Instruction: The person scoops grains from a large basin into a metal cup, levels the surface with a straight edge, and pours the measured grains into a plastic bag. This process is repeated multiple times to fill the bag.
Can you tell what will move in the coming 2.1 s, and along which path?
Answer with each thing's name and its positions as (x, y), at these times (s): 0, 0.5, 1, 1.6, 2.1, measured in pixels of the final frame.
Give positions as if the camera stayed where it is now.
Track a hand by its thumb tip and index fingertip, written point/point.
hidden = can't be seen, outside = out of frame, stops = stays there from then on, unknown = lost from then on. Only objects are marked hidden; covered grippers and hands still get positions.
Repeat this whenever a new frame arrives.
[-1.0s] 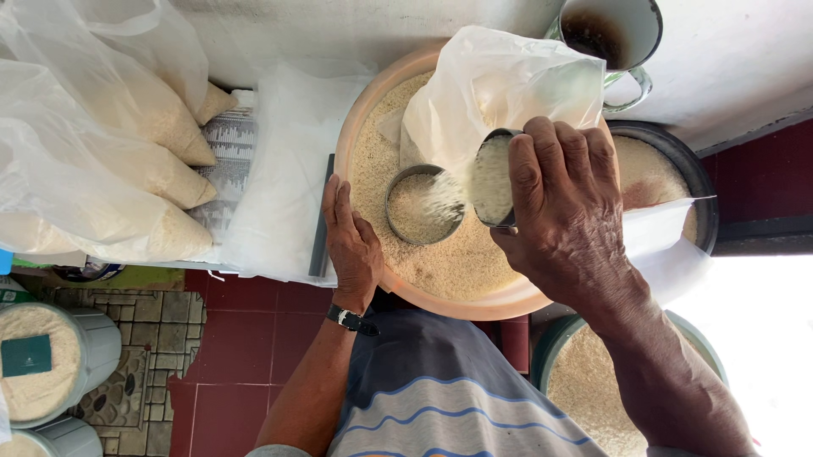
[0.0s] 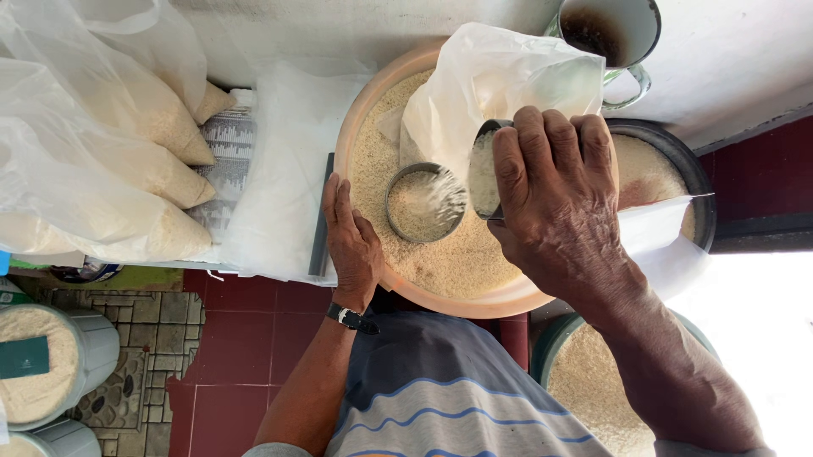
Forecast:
right hand: (489, 192)/(507, 133) (503, 173)/(486, 132) (500, 185)/(501, 137) (501, 163)/(495, 135) (490, 155)/(480, 132)

